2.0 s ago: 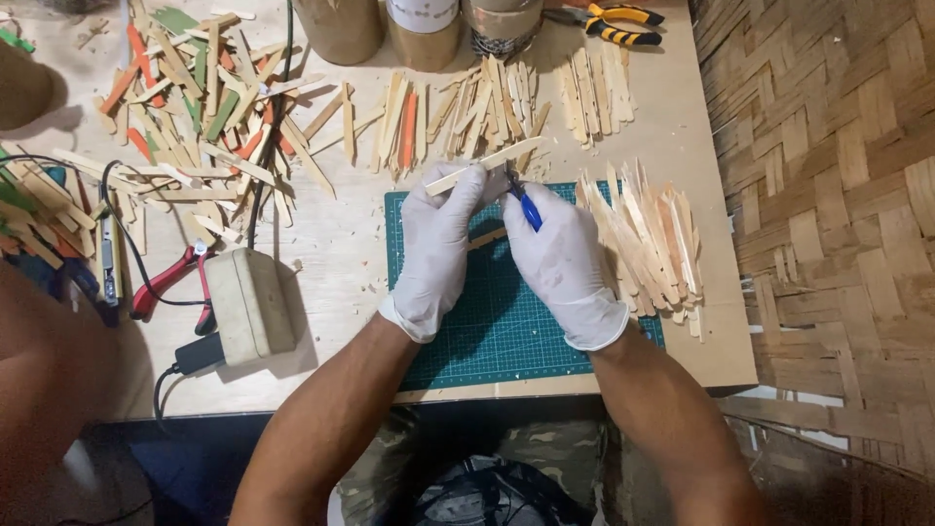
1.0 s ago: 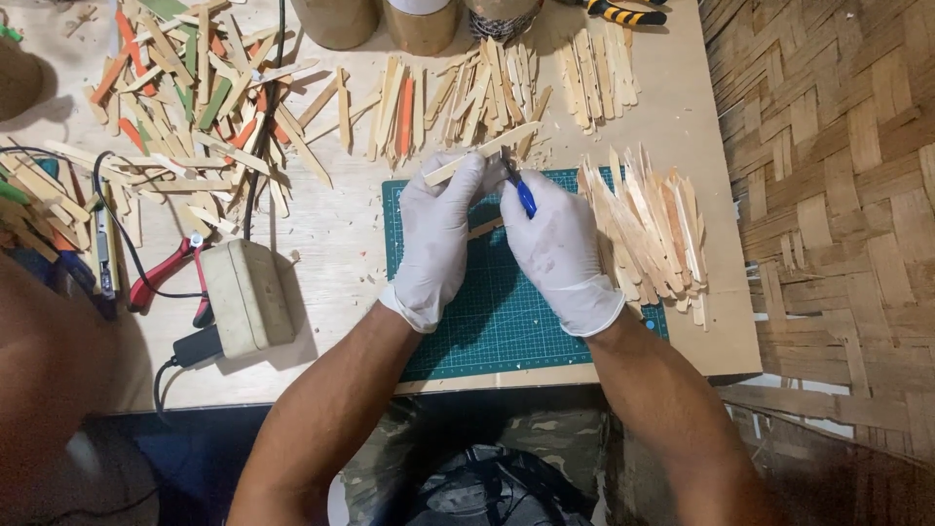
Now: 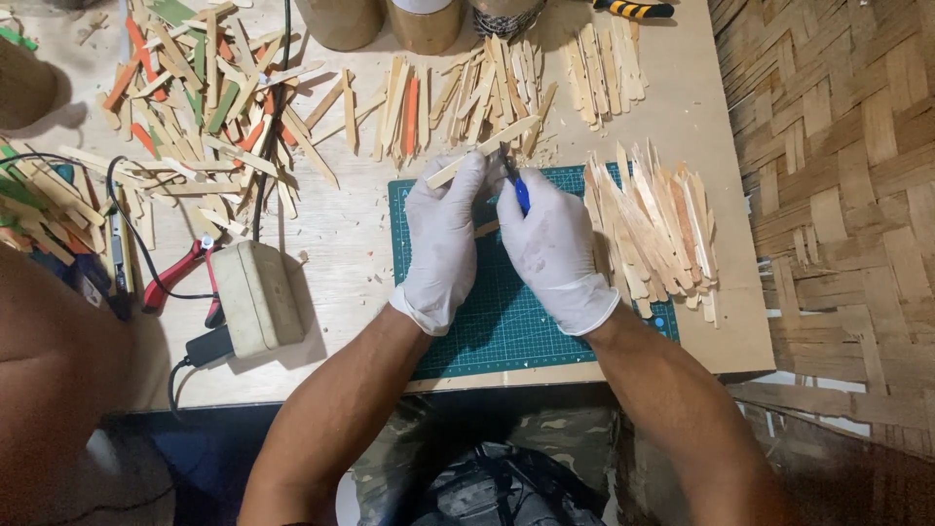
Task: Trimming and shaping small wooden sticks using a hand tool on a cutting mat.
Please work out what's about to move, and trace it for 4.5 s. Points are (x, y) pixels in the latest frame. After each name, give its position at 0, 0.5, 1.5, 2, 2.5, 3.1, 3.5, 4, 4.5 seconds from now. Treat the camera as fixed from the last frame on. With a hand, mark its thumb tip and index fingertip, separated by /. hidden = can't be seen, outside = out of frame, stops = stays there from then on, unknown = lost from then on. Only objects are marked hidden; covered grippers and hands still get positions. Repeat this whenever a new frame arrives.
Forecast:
blue-handled flush cutters: (519, 186) (520, 186) (563, 159) (571, 157) (608, 148) (595, 152) (557, 175) (533, 191) (527, 191)
pale notched wooden stick: (482, 150) (486, 151) (506, 160) (506, 157) (538, 151) (507, 144) (460, 148) (493, 138) (499, 146)
left hand: (483, 152)/(477, 160) (486, 153)/(482, 161) (512, 163)/(509, 163) (517, 166)/(509, 161) (526, 172)/(491, 115) (522, 172)/(511, 156) (461, 132)/(463, 147) (483, 159)/(493, 147) (490, 162)/(495, 149)
right hand: (509, 183)/(511, 195) (511, 182)/(513, 197) (524, 157)/(531, 160) (546, 146)/(542, 160) (573, 130)/(580, 143) (552, 137)/(559, 143) (516, 172)/(523, 171) (507, 177)/(512, 189) (508, 174)/(511, 195)

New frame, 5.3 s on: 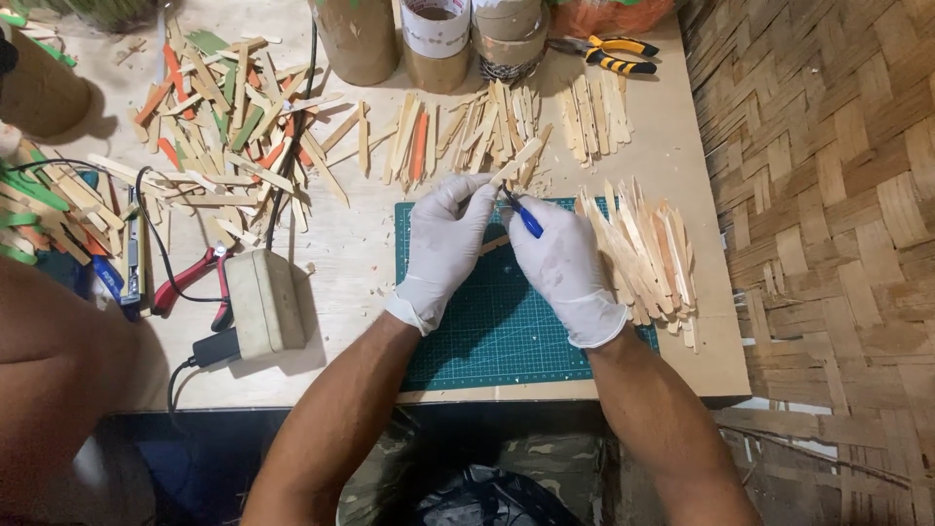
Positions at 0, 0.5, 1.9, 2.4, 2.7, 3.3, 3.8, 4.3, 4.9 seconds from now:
blue-handled flush cutters: (524, 216) (523, 213) (565, 180) (611, 173) (612, 175) (648, 167) (580, 172) (562, 198) (592, 188)
pale notched wooden stick: (501, 177) (499, 175) (514, 177) (543, 179) (542, 172) (545, 155) (535, 135) (491, 144) (491, 144)
tan notched wooden stick: (491, 245) (491, 245) (491, 245) (491, 245) (491, 245) (491, 245) (496, 254) (500, 230) (512, 192)
left hand: (491, 187)/(499, 180) (490, 185)/(499, 182) (505, 195)/(509, 191) (520, 210)/(510, 181) (509, 187)/(502, 173) (483, 189)/(480, 175) (487, 253)/(483, 246) (488, 234)/(489, 227) (486, 200)/(477, 179)
right hand: (509, 213)/(508, 205) (509, 214)/(507, 210) (526, 180)/(531, 187) (568, 160)/(578, 168) (570, 160)/(580, 168) (601, 152)/(618, 156) (552, 162)/(562, 156) (520, 206)/(540, 219) (552, 196)/(562, 207)

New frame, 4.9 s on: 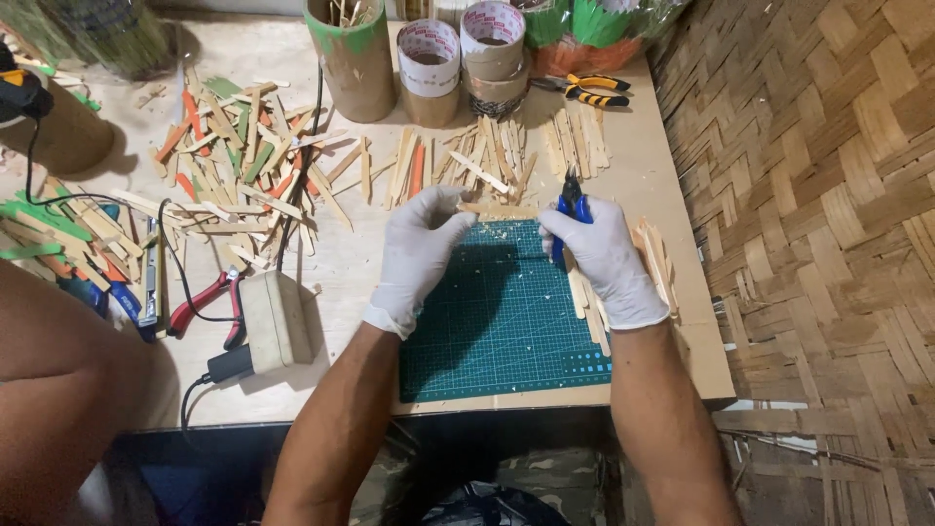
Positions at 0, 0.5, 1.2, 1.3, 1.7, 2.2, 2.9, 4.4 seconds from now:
blue-handled flush cutters: (571, 206) (566, 210) (546, 218) (543, 217) (519, 228) (529, 222) (517, 233) (516, 235)
tan notched wooden stick: (500, 210) (497, 203) (487, 201) (483, 195) (469, 212) (470, 227) (487, 242) (483, 247)
left hand: (477, 220)/(469, 202) (463, 198)/(465, 187) (456, 186)/(463, 170) (451, 185)/(461, 168) (464, 187)/(466, 204) (473, 205)/(486, 200) (495, 216)/(490, 203) (495, 224)/(491, 211)
right hand: (536, 215)/(546, 224) (532, 216)/(543, 226) (514, 225)/(525, 234) (510, 225)/(519, 236) (488, 247)/(501, 251) (497, 224)/(506, 241) (502, 222)/(499, 236) (504, 232)/(501, 243)

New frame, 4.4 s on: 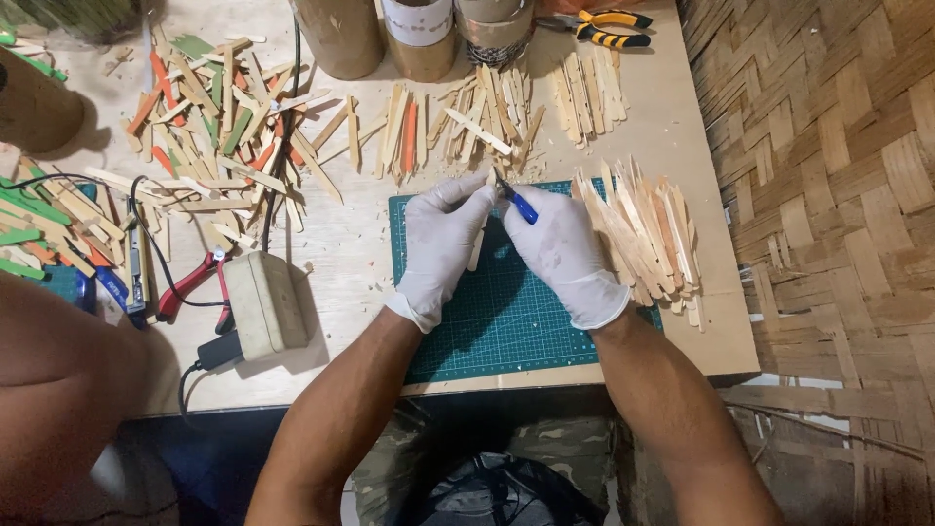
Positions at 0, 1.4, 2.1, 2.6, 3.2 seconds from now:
blue-handled flush cutters: (520, 203) (524, 195) (558, 170) (552, 177) (552, 178)
tan notched wooden stick: (484, 219) (490, 210) (507, 196) (493, 213) (493, 214)
left hand: (496, 193)/(492, 177) (502, 188)/(490, 167) (507, 189)/(513, 192) (504, 191)/(499, 173) (503, 199)/(495, 163)
right hand: (506, 200)/(504, 213) (503, 201)/(505, 173) (513, 174)/(524, 171) (507, 177)/(516, 183) (513, 174)/(519, 186)

